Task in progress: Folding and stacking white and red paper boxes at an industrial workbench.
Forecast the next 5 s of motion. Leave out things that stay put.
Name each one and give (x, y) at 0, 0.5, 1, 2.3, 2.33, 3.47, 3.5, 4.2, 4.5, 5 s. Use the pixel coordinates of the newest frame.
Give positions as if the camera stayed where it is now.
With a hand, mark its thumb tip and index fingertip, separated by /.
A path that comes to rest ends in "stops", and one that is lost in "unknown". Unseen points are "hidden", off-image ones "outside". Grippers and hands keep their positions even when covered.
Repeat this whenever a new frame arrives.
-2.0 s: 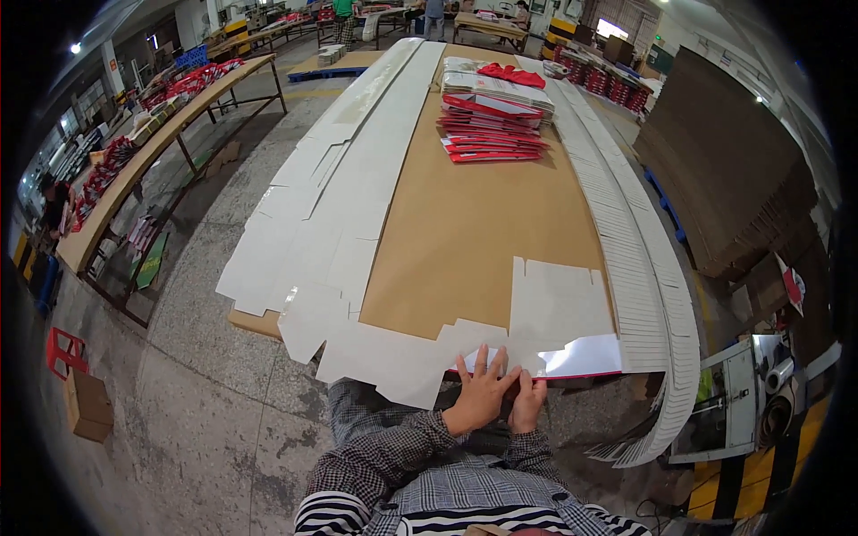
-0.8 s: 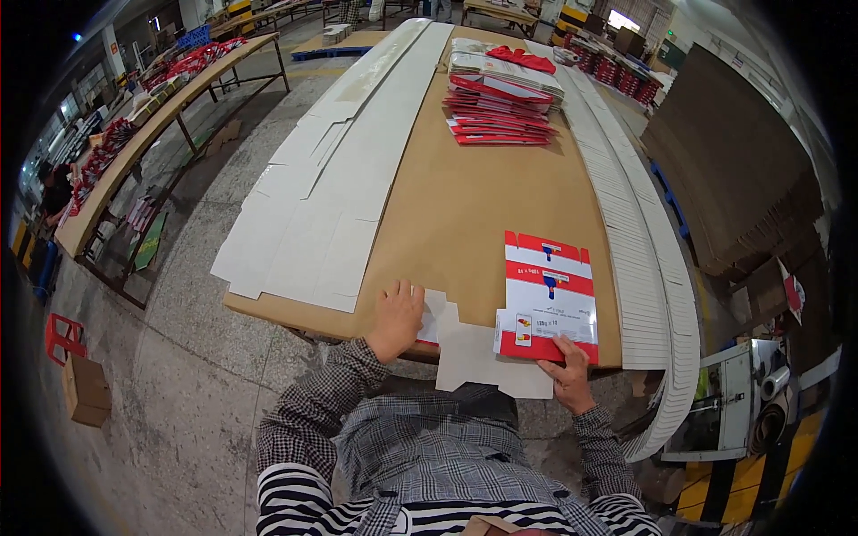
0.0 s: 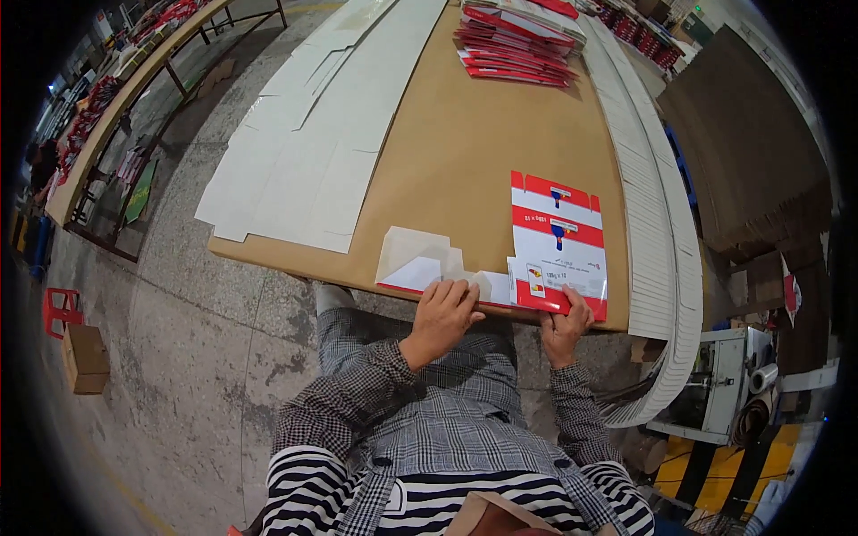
red and white paper box: (523, 272) (520, 276) (547, 264) (550, 270) (553, 271) hidden hidden hidden hidden hidden
red and white paper box: hidden hidden hidden hidden hidden hidden hidden (292, 192) (355, 193) (476, 275)
left hand: (474, 310)/(475, 295) (399, 286)/(410, 294) (477, 307)/(469, 295) (507, 249)/(493, 246) (509, 263)/(497, 258) (417, 261)/(412, 261) (417, 263)/(412, 263) (217, 199)/(217, 209) (432, 323)/(423, 312) (464, 313)/(474, 299)
right hand: (541, 311)/(550, 306) (542, 327)/(549, 327) (546, 314)/(552, 320) (507, 356)/(512, 356) (510, 352)/(513, 349) (506, 110)/(502, 116) (501, 124)/(498, 128) (500, 238)/(499, 231) (425, 308)/(410, 281) (603, 332)/(601, 329)

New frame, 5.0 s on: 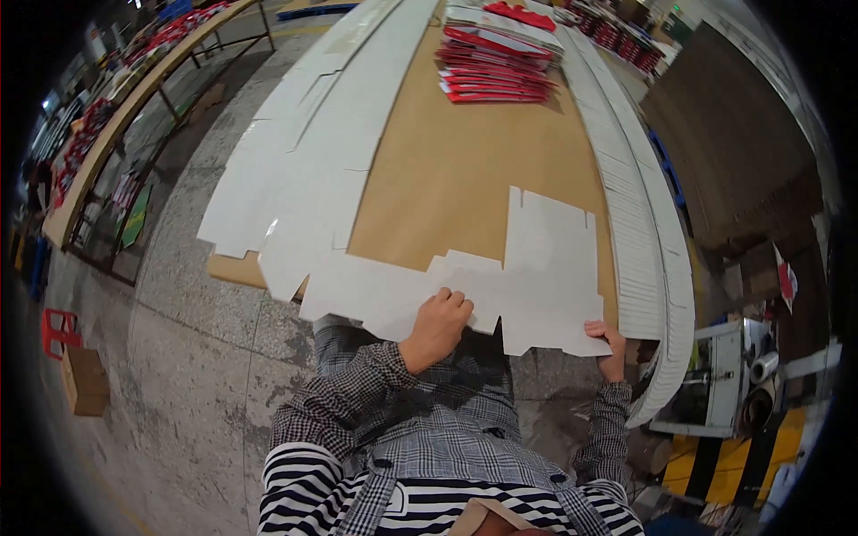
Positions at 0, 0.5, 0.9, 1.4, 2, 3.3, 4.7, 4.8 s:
red and white paper box: (463, 288) (481, 284) (477, 286) (468, 291) (503, 288) (507, 283) (524, 280) (523, 280)
left hand: (453, 325)/(462, 311) (500, 315)/(496, 300) (492, 332)/(513, 311) (492, 344)/(498, 312) (389, 325)/(401, 301) (410, 325)/(422, 332) (470, 325)/(468, 309) (472, 309)/(468, 293)
right hand: (593, 335)/(590, 332) (569, 311)/(576, 298) (540, 318)/(534, 308) (529, 319)/(539, 301) (571, 337)/(562, 332) (527, 329)/(535, 327) (516, 337)/(529, 346) (515, 337)/(527, 344)

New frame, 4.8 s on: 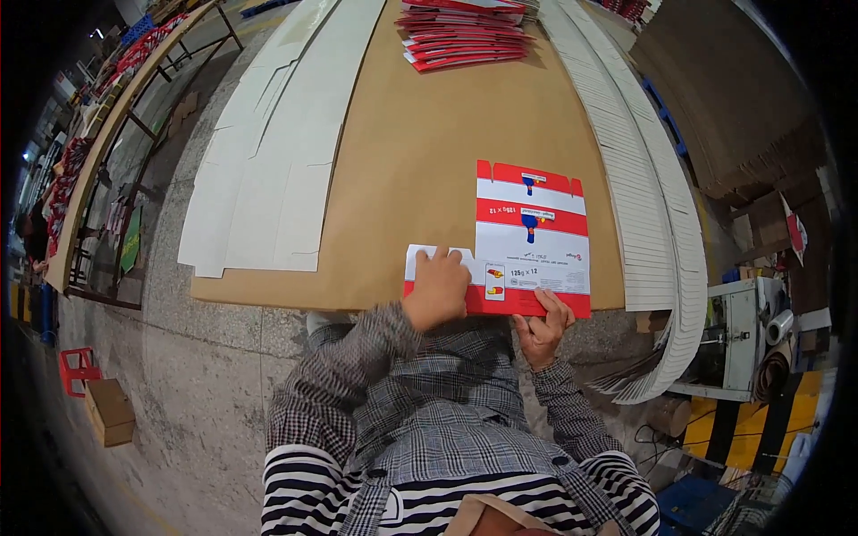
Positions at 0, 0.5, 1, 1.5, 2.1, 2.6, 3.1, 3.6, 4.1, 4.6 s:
red and white paper box: (516, 255) (539, 264) (492, 122) hidden hidden hidden hidden hidden hidden hidden
red and white paper box: hidden hidden hidden hidden (250, 219) (396, 235) (466, 255) (473, 254) (478, 280) (449, 256)
left hand: (463, 292)/(457, 275) (503, 292)/(489, 277) (374, 276)/(371, 286) (374, 282)/(370, 268) (192, 245)/(193, 253) (468, 388)/(475, 369) (474, 281)/(469, 272) (522, 293)/(521, 283) (493, 336)/(515, 307) (494, 374)/(501, 348)
right hand: (513, 317)/(527, 323) (509, 338)/(509, 323) (551, 141)/(539, 127) (469, 85)/(464, 95) (497, 227)/(492, 223) (513, 342)/(488, 322) (607, 300)/(612, 295) (549, 277)/(548, 264) (527, 304)/(522, 296) (533, 301)/(531, 276)

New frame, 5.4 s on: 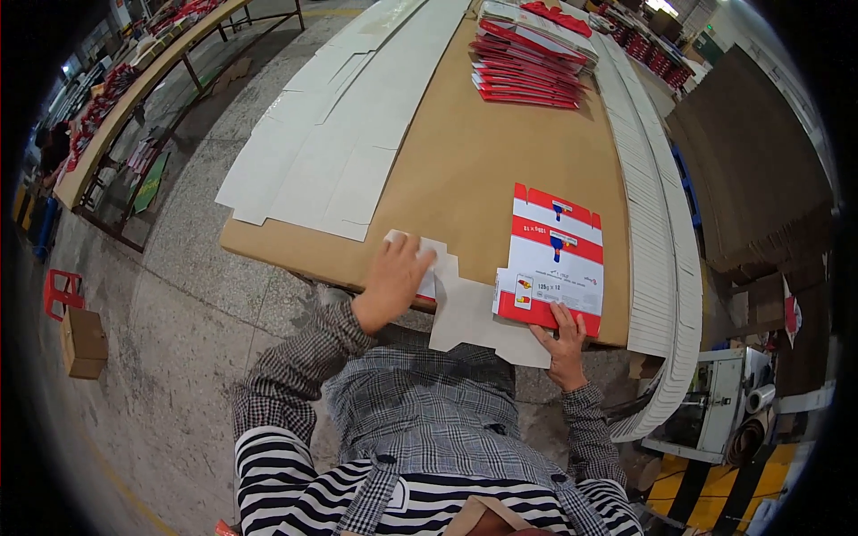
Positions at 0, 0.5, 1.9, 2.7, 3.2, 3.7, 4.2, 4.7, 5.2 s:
red and white paper box: (523, 285) (528, 269) (530, 267) (535, 274) (538, 279) (551, 292) (546, 159) hidden hidden
left hand: (415, 280)/(425, 257) (460, 289)/(451, 278) (466, 312)/(465, 296) (469, 315)/(469, 301) (482, 313)/(476, 294) (511, 297)/(501, 290) (415, 277)/(410, 275) (370, 253)/(371, 248) (229, 194)/(221, 204)
right hand: (544, 341)/(534, 325) (538, 309)/(550, 303) (533, 322)/(537, 330) (519, 331)/(533, 341) (525, 336)/(534, 345) (517, 346)/(514, 339) (591, 190)/(585, 177) (530, 138)/(526, 147) (513, 246)/(507, 244)

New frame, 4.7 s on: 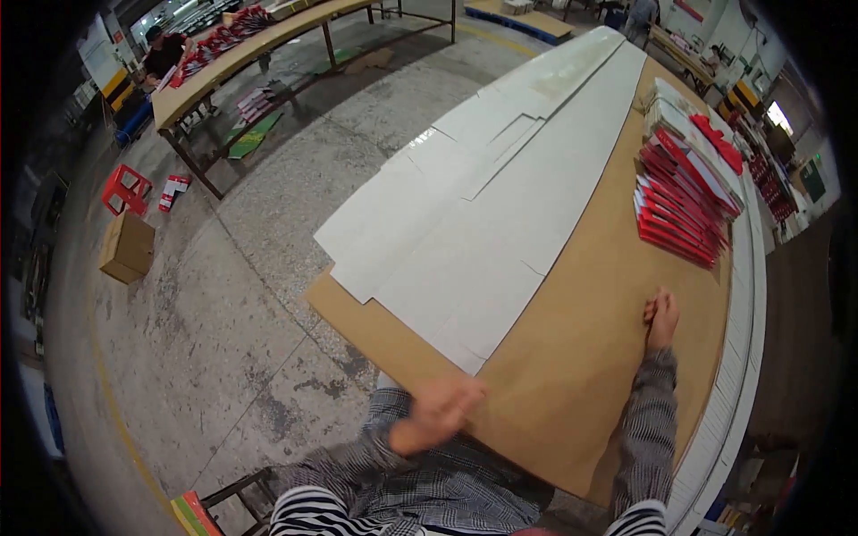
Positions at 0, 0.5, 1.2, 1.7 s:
red and white paper box: hidden (417, 250) (543, 438) (563, 446)
left hand: (473, 394)/(477, 390) (328, 231)/(316, 236) (507, 489)/(555, 474) (553, 459)/(569, 439)
right hand: (663, 290)/(654, 296) (605, 415)/(600, 410) (600, 533)/(597, 529) (621, 511)/(632, 506)

